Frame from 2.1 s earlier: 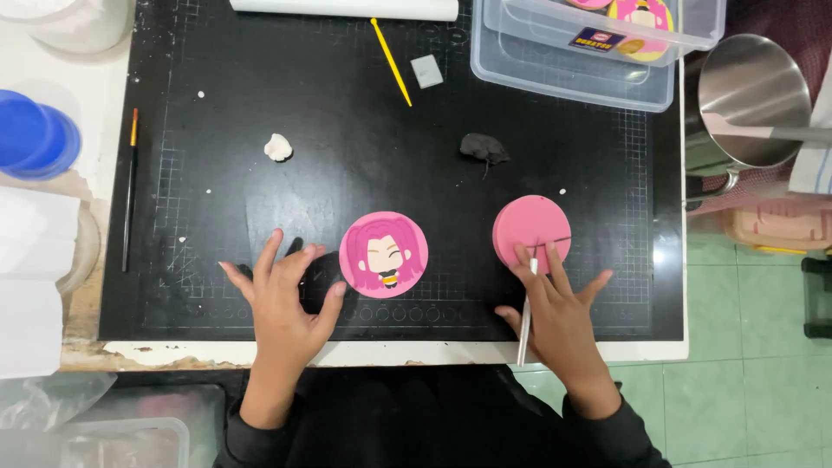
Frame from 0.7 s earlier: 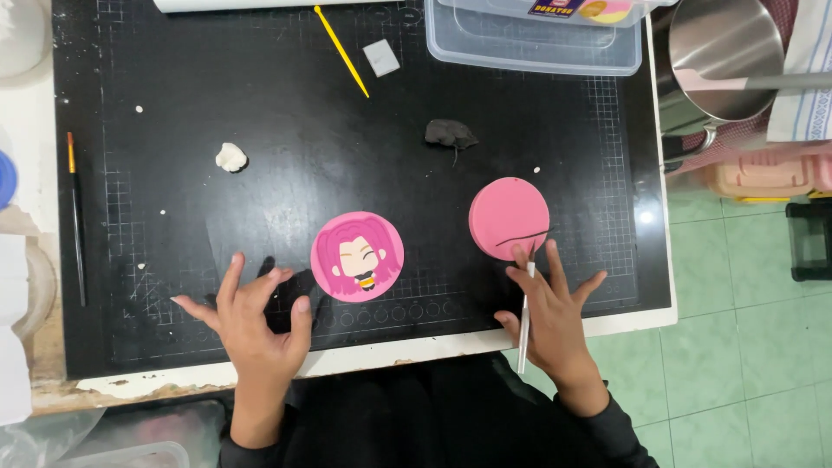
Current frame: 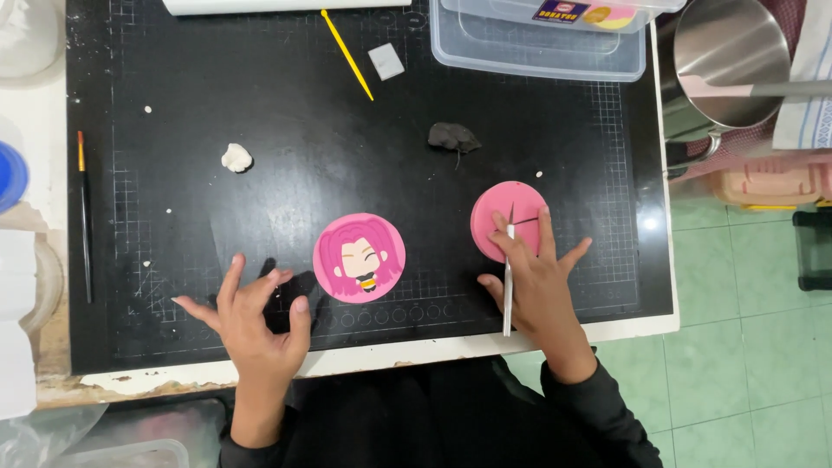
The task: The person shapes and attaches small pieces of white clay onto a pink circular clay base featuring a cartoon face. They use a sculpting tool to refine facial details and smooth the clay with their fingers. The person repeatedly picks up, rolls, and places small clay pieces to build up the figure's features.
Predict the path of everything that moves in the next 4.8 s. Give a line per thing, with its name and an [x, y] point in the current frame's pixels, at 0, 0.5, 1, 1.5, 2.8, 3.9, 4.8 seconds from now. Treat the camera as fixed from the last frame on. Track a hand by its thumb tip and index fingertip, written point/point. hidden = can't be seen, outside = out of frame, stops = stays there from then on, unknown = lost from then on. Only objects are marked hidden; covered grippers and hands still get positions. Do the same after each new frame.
silver craft knife: [508, 273] [515, 290] [519, 301] [521, 302] [548, 285] [539, 285] [664, 273]
long thin black clay strand: [524, 221] [532, 229] [534, 237] [535, 239] [537, 212] stops
left hand: [300, 296]/[286, 279] [295, 297]/[280, 280] [295, 295]/[281, 279] [293, 292]/[280, 280] [275, 290]/[254, 278] [508, 260]/[507, 221] [427, 287]/[432, 255]
right hand: [479, 274]/[489, 234] [484, 288]/[499, 243] [487, 303]/[503, 260] [491, 303]/[504, 257] [530, 260]/[530, 254] [520, 256]/[527, 257] [653, 235]/[622, 253]

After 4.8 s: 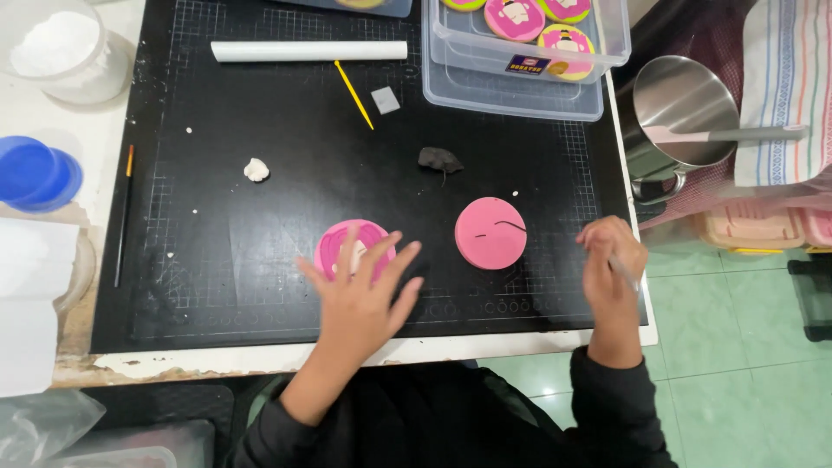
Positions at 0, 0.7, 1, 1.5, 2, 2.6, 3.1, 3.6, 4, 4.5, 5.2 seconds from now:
silver craft knife: [621, 270] [510, 178] stops
short black clay strip: [480, 235] [480, 235] [483, 244] [485, 236] [490, 247] [486, 239] [488, 242] [483, 236] [488, 234] [500, 250] [487, 244]
left hand: [413, 280]/[417, 249] [264, 288]/[257, 276] [258, 289]/[252, 279] [257, 287]/[253, 277] [252, 291]/[248, 281] [248, 292]/[243, 286] [246, 291]/[243, 285] [245, 291]/[240, 283] [244, 292]/[239, 288] [244, 298]/[237, 296] [240, 297]/[237, 289]
right hand: [603, 230]/[584, 253] [494, 255]/[495, 223] [484, 279]/[488, 245] [478, 267]/[492, 235] [495, 287]/[501, 254] [477, 271]/[490, 235] [488, 280]/[489, 247] [477, 279]/[481, 240] [480, 278]/[484, 241] [511, 291]/[506, 260] [499, 249]/[493, 249]

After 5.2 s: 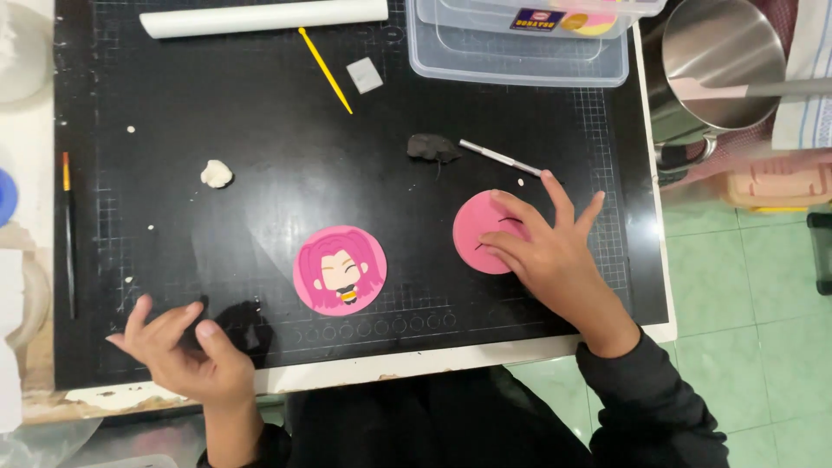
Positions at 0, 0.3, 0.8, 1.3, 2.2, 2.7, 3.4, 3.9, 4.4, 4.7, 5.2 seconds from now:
short black clay strip: [480, 246] [478, 248] [423, 267] [311, 284] [308, 282] [314, 274] [324, 270] stops
left hand: [199, 322]/[196, 311] [232, 310]/[219, 295] [249, 315]/[241, 296] [257, 316]/[254, 295] [271, 304]/[278, 284] [293, 299]/[294, 270] [307, 288]/[308, 269] [306, 285]/[304, 274] [301, 290]/[304, 274] [311, 292]/[312, 268] [308, 296]/[308, 277]
right hand: [495, 248]/[487, 248] [483, 249]/[489, 244] [431, 269]/[436, 265] [328, 283]/[331, 284] [335, 288]/[327, 281] [369, 297]/[346, 272] [365, 296]/[349, 275] [365, 293]/[354, 277] [372, 297]/[350, 272] [373, 294]/[347, 268] [364, 292]/[333, 270]

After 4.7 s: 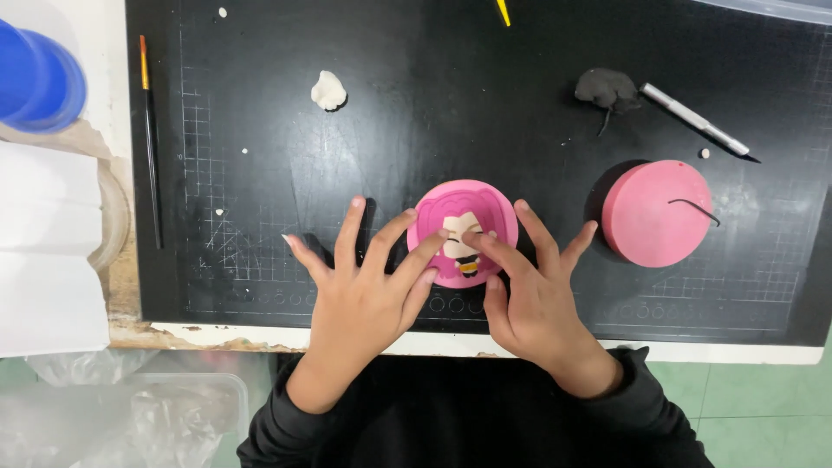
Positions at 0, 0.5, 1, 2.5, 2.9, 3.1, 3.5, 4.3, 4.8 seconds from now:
silver craft knife: [698, 122] [698, 122] [698, 122] [691, 110] [777, 141] [666, 352] [527, 355] [515, 363] [513, 362]
pink disc with cartoon face: [462, 233] [462, 234] [463, 236] [471, 247] [472, 259] stops
short black clay strip: [452, 239] [455, 242] [456, 250] [458, 276] stops
left hand: [434, 264]/[439, 236] [435, 270]/[435, 247] [434, 275]/[437, 254] [474, 305]/[443, 225] [485, 322]/[444, 260] [475, 314]/[436, 274] [471, 314]/[440, 275] [466, 307]/[438, 283] [466, 309]/[439, 282]
right hand: [500, 273]/[479, 240] [497, 273]/[469, 244] [495, 274]/[467, 243] [707, 136]/[706, 120] [775, 184]/[790, 172] [642, 343]/[650, 335] [485, 314]/[504, 338] [470, 311]/[485, 332] [468, 309]/[485, 331]

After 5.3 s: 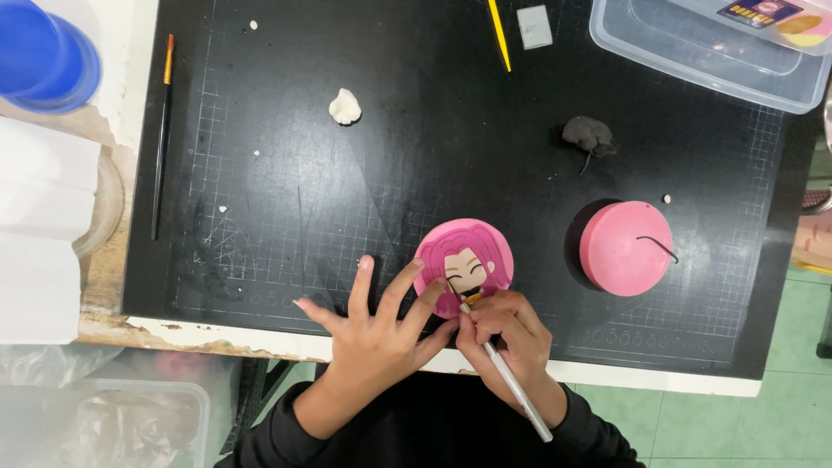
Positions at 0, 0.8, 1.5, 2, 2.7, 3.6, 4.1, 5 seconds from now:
silver craft knife: [501, 364] [529, 381] [526, 352] [526, 355] [521, 352] stops
left hand: [460, 313]/[436, 285] [433, 315]/[433, 322] [368, 270]/[353, 283] [362, 274]/[356, 273] stops
right hand: [462, 313]/[475, 335] [469, 355]/[500, 373] [479, 314]/[498, 329] stops

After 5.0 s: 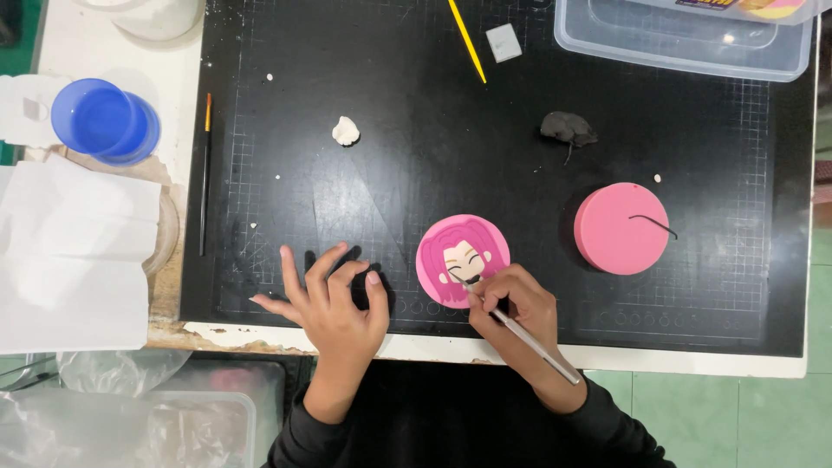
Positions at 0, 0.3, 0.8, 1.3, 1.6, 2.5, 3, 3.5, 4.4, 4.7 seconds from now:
silver craft knife: [517, 329] [544, 334] [557, 346] [561, 351] [560, 350] [495, 339] [705, 230] [645, 133] [677, 135] [677, 135]
white clay lump: [345, 130] [345, 130] [345, 130] [345, 130] [345, 130] [345, 130] [345, 130] [345, 130] [380, 132] [385, 131]
left hand: [368, 272]/[366, 269] [397, 286]/[405, 269] [419, 293]/[440, 278] [419, 295]/[442, 278] [420, 296]/[440, 279] [413, 299]/[433, 271] [483, 318]/[448, 259] [392, 242]/[364, 185] [378, 151]/[375, 123] [383, 142]/[373, 130]
right hand: [470, 298]/[489, 311] [492, 293]/[514, 312] [509, 297]/[528, 317] [506, 302]/[527, 321] [506, 300]/[527, 319] [468, 305]/[471, 298] [679, 188]/[682, 172] [653, 155]/[659, 165] [534, 180]/[527, 163] [484, 200]/[470, 187]

